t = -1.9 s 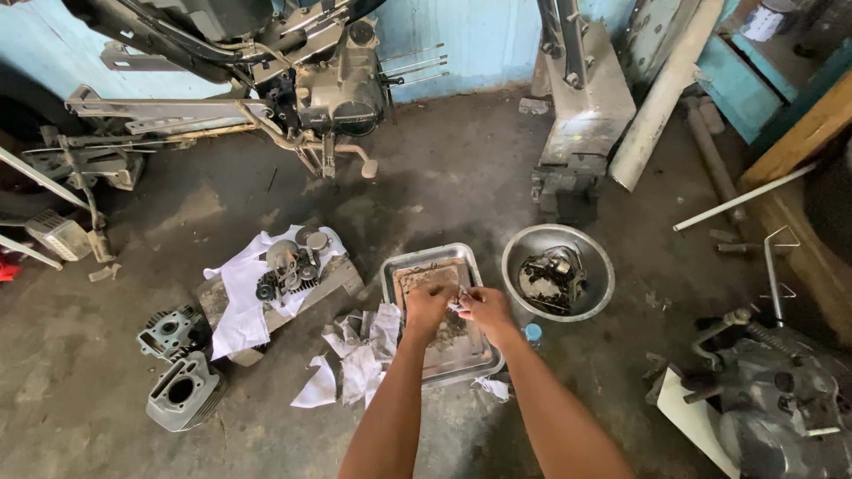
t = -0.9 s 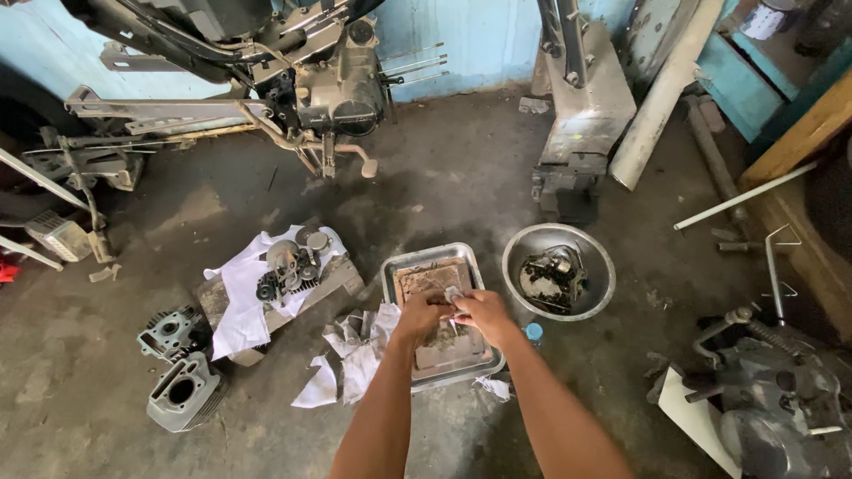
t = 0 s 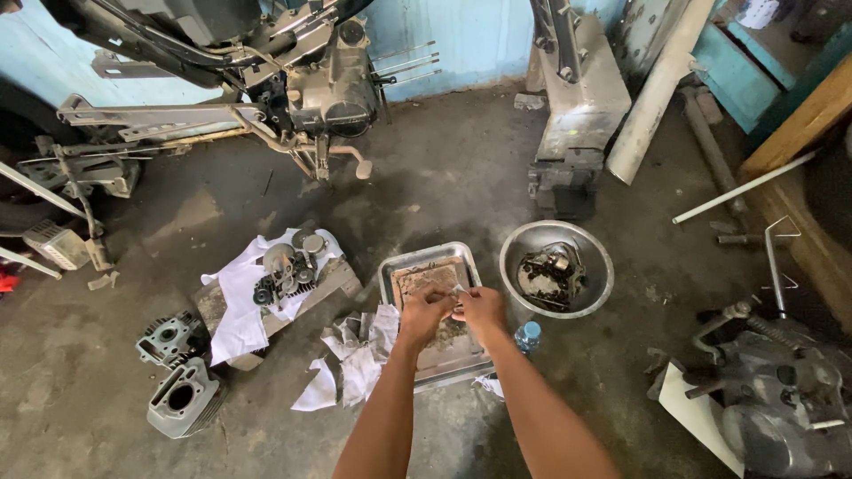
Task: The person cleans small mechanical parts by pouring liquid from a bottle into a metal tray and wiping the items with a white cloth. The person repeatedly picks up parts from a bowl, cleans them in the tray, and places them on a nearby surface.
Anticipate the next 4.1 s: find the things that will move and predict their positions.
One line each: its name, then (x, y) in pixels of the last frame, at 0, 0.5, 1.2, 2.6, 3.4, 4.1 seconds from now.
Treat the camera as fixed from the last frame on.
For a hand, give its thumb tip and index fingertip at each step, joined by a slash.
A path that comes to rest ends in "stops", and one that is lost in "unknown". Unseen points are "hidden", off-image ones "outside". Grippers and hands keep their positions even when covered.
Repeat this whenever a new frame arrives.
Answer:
small stained white cloth: (457, 295) (462, 299) (473, 285) (453, 305) (456, 308) (467, 312)
left hand: (454, 302)/(452, 297) (451, 297)/(448, 291) (441, 283)/(439, 281) (434, 281)/(434, 276) (452, 281)/(446, 269) (462, 292)/(454, 280)
right hand: (461, 297)/(459, 298) (470, 286)/(472, 289) (465, 285)/(467, 271) (459, 292)/(458, 293) stops

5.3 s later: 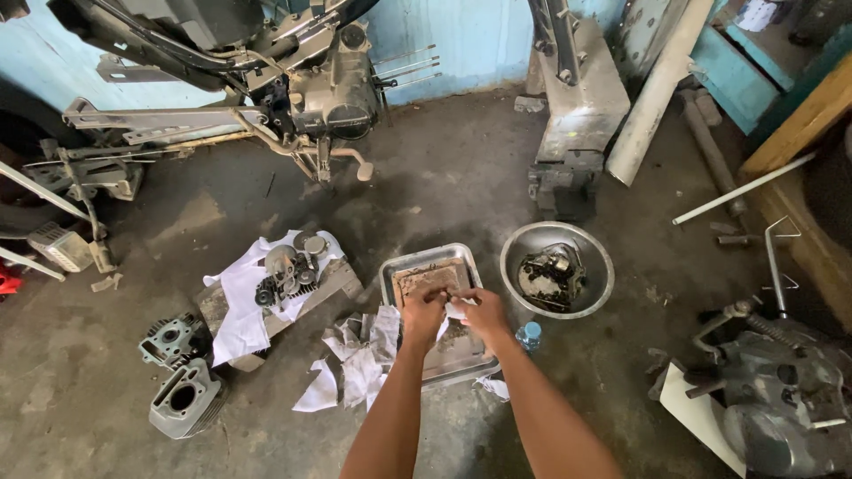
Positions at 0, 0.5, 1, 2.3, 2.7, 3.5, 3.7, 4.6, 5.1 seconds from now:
small stained white cloth: (453, 311) (470, 299) (479, 295) (458, 299) (459, 307) (465, 298) (475, 294) (456, 301) (446, 300)
small dark metal engine part: (443, 297) (451, 297) (465, 301) (444, 297) (444, 298) (449, 295) (451, 297) (447, 287) (443, 283)
left hand: (444, 294)/(445, 288) (454, 301)/(458, 293) (464, 298)/(466, 291) (444, 298)/(449, 286) (448, 299)/(451, 285) (451, 296)/(453, 286) (450, 294)/(453, 286) (448, 297)/(444, 287) (436, 282)/(437, 285)
right hand: (451, 301)/(459, 296) (457, 294)/(471, 295) (476, 294)/(484, 288) (451, 294)/(459, 290) (455, 296)/(459, 294) (471, 302)/(472, 290) (479, 296)/(480, 289) (453, 292)/(461, 286) (452, 296)/(454, 286)

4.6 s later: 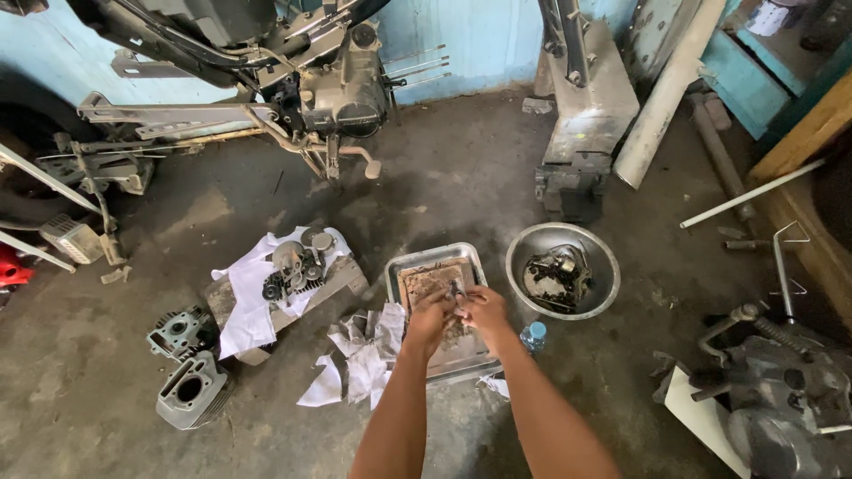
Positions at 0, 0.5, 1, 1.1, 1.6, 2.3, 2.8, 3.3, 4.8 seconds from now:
small stained white cloth: (462, 305) (453, 303) (457, 298) (458, 298) (454, 311) (447, 316) (445, 322) (435, 329) (447, 318)
small dark metal engine part: (454, 290) (450, 286) (452, 294) (453, 295) (449, 306) (443, 310) (445, 310) hidden (455, 309)
left hand: (455, 300)/(451, 290) (442, 285)/(443, 287) (446, 294)/(447, 287) (454, 299)/(456, 289) (452, 304)/(449, 292) (444, 296)/(445, 296) (451, 309)/(445, 303) (433, 314)/(435, 313) (450, 313)/(444, 301)
right hand: (459, 296)/(467, 290) (459, 299)/(460, 289) (459, 305)/(468, 294) (456, 308)/(466, 295) (454, 314)/(458, 302) (445, 325)/(452, 310) (449, 325)/(459, 307) (448, 338)/(449, 323) (457, 316)/(460, 302)

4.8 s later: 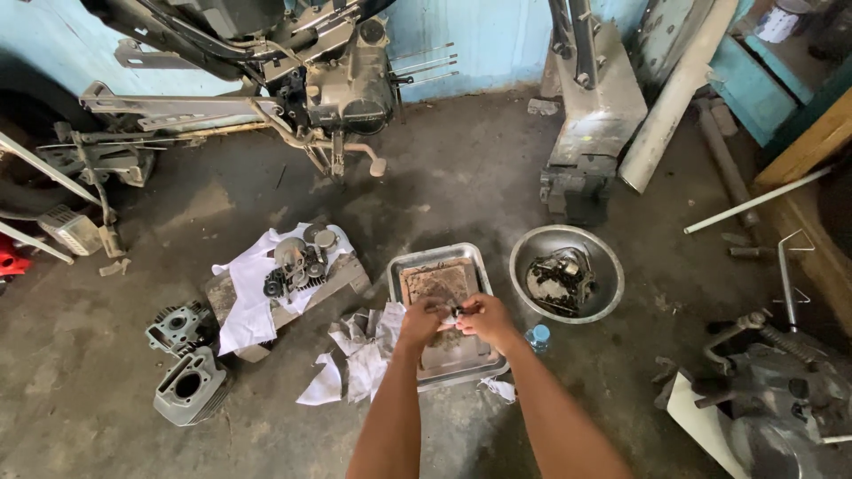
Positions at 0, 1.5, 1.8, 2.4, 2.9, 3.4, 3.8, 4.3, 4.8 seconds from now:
small stained white cloth: (447, 321) (457, 307) (452, 316) (460, 306) (458, 315) (455, 327) (452, 307) (440, 306) (458, 316)
small dark metal engine part: (457, 311) (447, 304) (448, 306) hidden hidden hidden (444, 298) (447, 296) (450, 303)
left hand: (450, 316)/(445, 304) (449, 299)/(448, 294) (443, 300)/(445, 295) (454, 291)/(450, 288) (461, 303)/(450, 305) (449, 306)/(445, 309) (452, 293)/(444, 300) (435, 284)/(438, 284) (452, 278)/(447, 286)
right hand: (458, 319)/(461, 304) (458, 307)/(459, 309) (455, 307)/(460, 311) (466, 298)/(471, 297) (464, 312)/(469, 309) (456, 315)/(463, 312) (458, 301)/(464, 300) (452, 298)/(457, 293) (461, 302)/(464, 291)

